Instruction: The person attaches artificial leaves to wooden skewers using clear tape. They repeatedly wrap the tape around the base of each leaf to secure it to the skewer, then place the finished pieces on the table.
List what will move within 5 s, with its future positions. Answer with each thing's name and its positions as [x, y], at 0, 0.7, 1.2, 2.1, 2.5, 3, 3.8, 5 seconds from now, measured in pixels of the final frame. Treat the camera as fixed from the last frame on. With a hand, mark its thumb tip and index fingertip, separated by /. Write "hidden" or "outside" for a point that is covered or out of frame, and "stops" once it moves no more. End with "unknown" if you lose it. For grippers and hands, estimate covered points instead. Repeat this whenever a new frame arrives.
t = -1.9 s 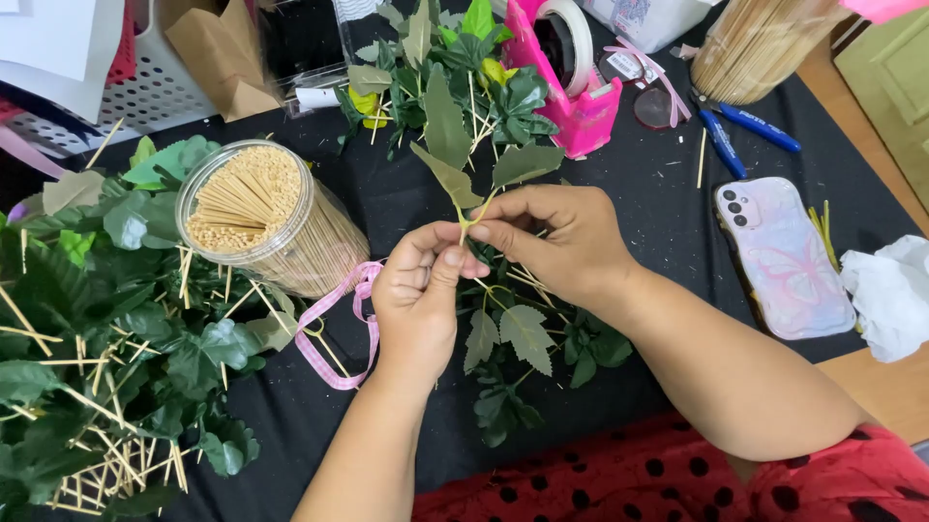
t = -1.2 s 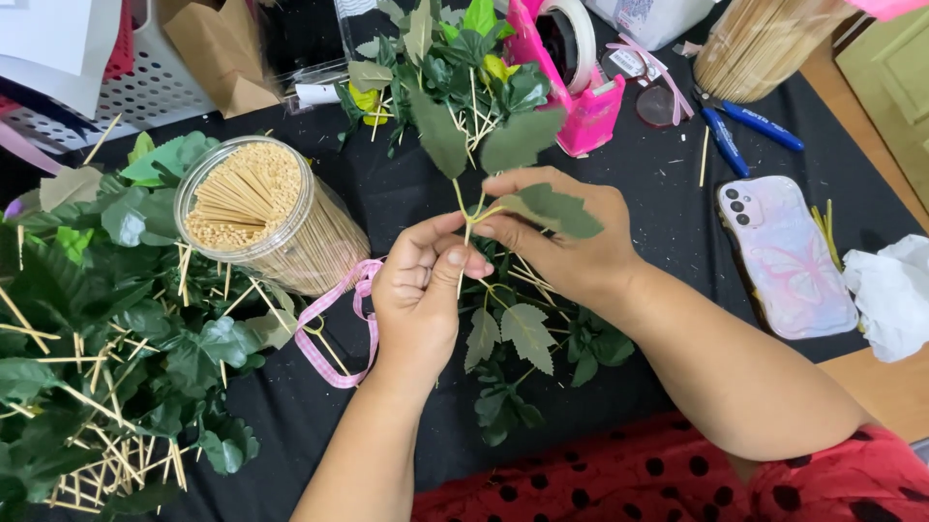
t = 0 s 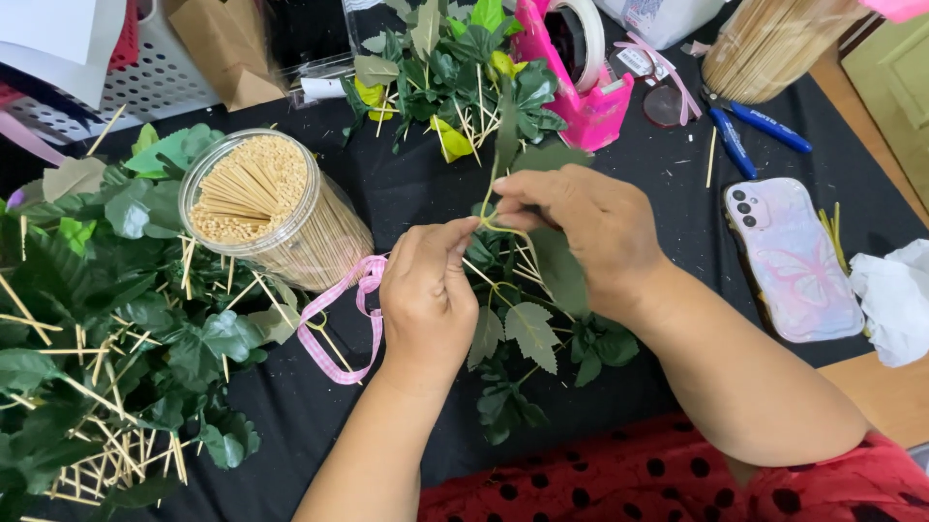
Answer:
olive three-leaf sprig on a skewer: [505, 210] [528, 245] [556, 302] [550, 273] [526, 237] [506, 220] [485, 209] [484, 211]
left hand: [450, 235]/[475, 222] [440, 246]/[485, 235] [489, 266]/[529, 274] [491, 269]/[511, 272] [487, 258]/[498, 255] [494, 257]/[495, 248] [490, 254]/[494, 245] [484, 252]/[489, 242]
right hand: [511, 215]/[494, 189] [512, 214]/[494, 207] [533, 265]/[527, 238] [525, 262]/[495, 196] [511, 246]/[498, 221] [492, 246]/[492, 244] [501, 251]/[485, 225] [497, 253]/[494, 222]

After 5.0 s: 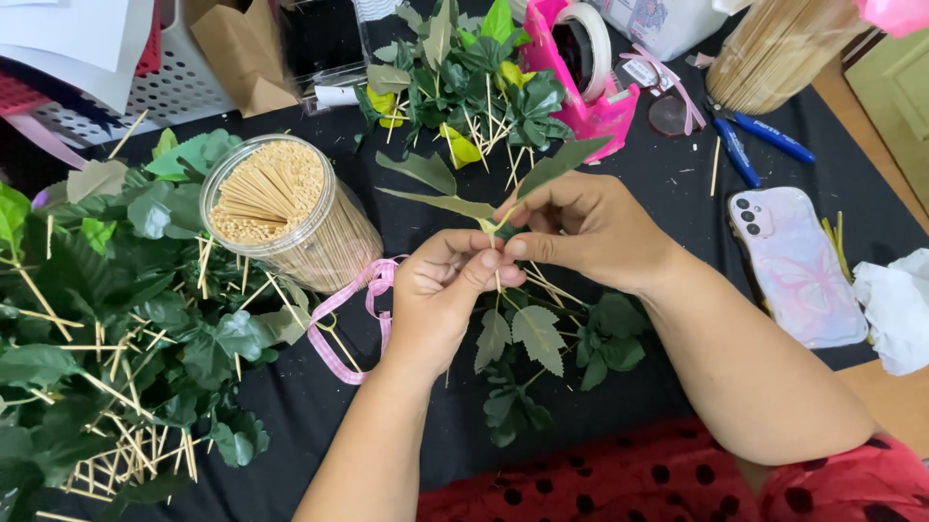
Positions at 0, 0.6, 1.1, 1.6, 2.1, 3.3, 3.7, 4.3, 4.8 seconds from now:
olive three-leaf sprig on a skewer: [491, 212] [509, 218] [490, 213] [494, 207] [501, 212] [431, 191] [434, 194] [478, 221] [494, 221]
left hand: [490, 252]/[496, 242] [505, 261]/[499, 248] [489, 251]/[485, 240] [494, 254]/[487, 245] [496, 257]/[491, 248] [455, 240]/[449, 233] [453, 241]/[449, 235] [475, 244]/[472, 238] [468, 240]/[470, 238]
right hand: [504, 252]/[501, 222] [495, 251]/[501, 243] [552, 185]/[561, 137] [616, 78]/[613, 93] [615, 79]/[614, 85] [635, 72]/[633, 90] [621, 98]/[628, 108] [622, 104]/[631, 111] [618, 100]/[617, 108]

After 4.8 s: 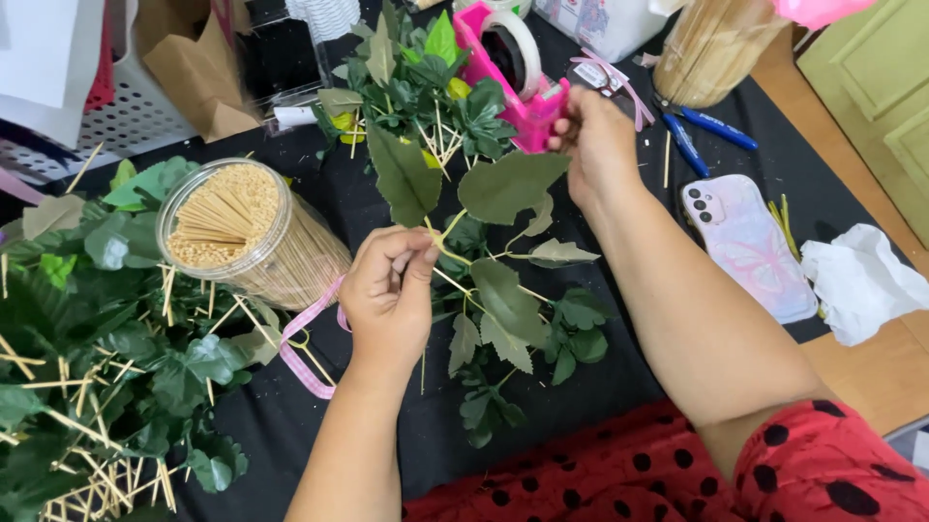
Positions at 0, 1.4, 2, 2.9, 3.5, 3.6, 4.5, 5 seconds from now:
olive three-leaf sprig on a skewer: [453, 226] [396, 218] [385, 213] [442, 207] [472, 217] stops
piece of clear tape: [555, 93] [462, 223] [465, 216] [513, 223] [464, 235] [461, 236] [455, 239] [452, 237]
right hand: [569, 102]/[569, 109] [460, 219]/[466, 228] [469, 220]/[455, 188] [525, 211]/[512, 207] [474, 233]/[471, 228] [471, 231]/[467, 230] [471, 233]/[475, 234] [463, 234]/[474, 239]

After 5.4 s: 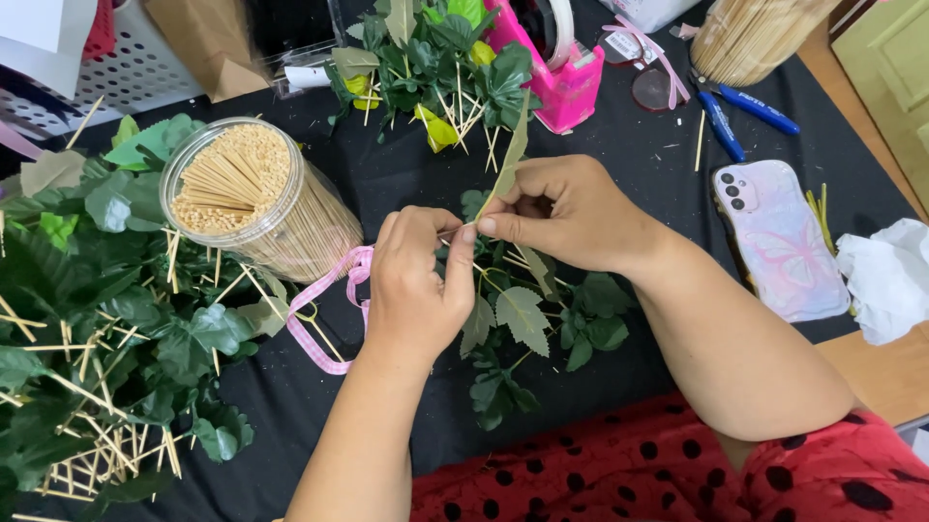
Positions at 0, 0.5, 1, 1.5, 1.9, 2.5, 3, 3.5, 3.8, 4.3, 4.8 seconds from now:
olive three-leaf sprig on a skewer: [489, 202] [480, 205] [483, 211] [487, 236] [481, 234] [483, 227] [485, 211] [466, 208] [461, 209] [455, 208] [453, 208]
piece of clear tape: [473, 226] [477, 227] [483, 230] [484, 245] [475, 251] hidden hidden hidden hidden hidden hidden
right hand: [480, 219]/[491, 224] [485, 219]/[492, 206] [496, 223]/[519, 208] [484, 241]/[504, 214] [469, 248]/[483, 221] [463, 232]/[473, 214] [471, 223]/[475, 199] [469, 228]/[469, 194] [474, 220]/[476, 176] [470, 221]/[496, 190] [469, 215]/[494, 201]

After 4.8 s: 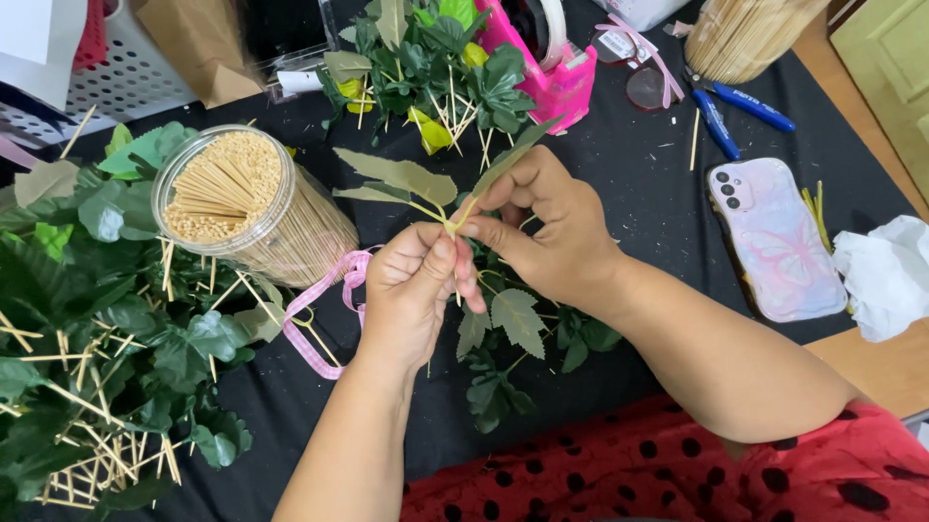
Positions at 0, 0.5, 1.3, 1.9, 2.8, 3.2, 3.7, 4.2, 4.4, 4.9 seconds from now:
olive three-leaf sprig on a skewer: [447, 209] [455, 181] [442, 195] [448, 202] [422, 172] [455, 180] [468, 186] [466, 187] [458, 188] [469, 193]
left hand: [448, 236]/[468, 246] [471, 240]/[443, 217] [455, 235]/[452, 228] [461, 244]/[458, 239] [449, 230]/[438, 226] [461, 233]/[452, 227] [463, 239]/[460, 234] [468, 243]/[466, 235] [466, 243]/[469, 243] [483, 249]/[481, 237]
right hand: [463, 216]/[487, 201] [476, 203]/[501, 184] [460, 214]/[489, 196] [453, 225]/[484, 180] [463, 225]/[480, 200] [460, 219]/[455, 200] [458, 215]/[456, 221] [465, 217]/[464, 229] [466, 227]/[443, 218] [476, 214]/[472, 230]

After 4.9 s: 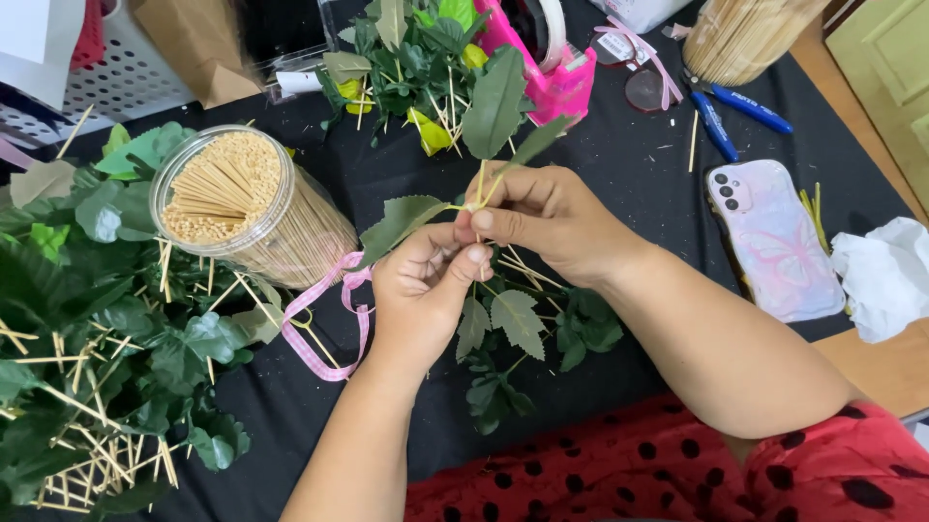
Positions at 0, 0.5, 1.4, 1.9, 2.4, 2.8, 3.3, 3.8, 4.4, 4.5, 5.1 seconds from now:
olive three-leaf sprig on a skewer: [469, 193] [474, 192] [477, 175] [453, 151] [555, 11] [445, 98] [415, 101] stops
dark green leaf cluster on a skewer: hidden hidden hidden hidden [478, 217] [478, 217] [478, 217] [482, 215] [479, 144] [470, 146] [434, 173]
left hand: [482, 250]/[480, 238] [481, 247]/[479, 238] [480, 248]/[477, 243] [459, 234]/[456, 222] [437, 221]/[438, 213] [414, 218]/[413, 231] [438, 236]/[435, 257] [487, 260]/[467, 261] [445, 245]/[457, 235] [466, 241]/[464, 223] [449, 232]/[445, 234]
right hand: [476, 214]/[471, 230] [469, 217]/[469, 226] [459, 223]/[453, 208] [465, 208]/[465, 189] [546, 96]/[532, 84] [518, 169]/[506, 157] [516, 139]/[508, 114] [503, 216]/[498, 211] [507, 149]/[499, 144] [502, 159]/[495, 154] [578, 48]/[607, 15]

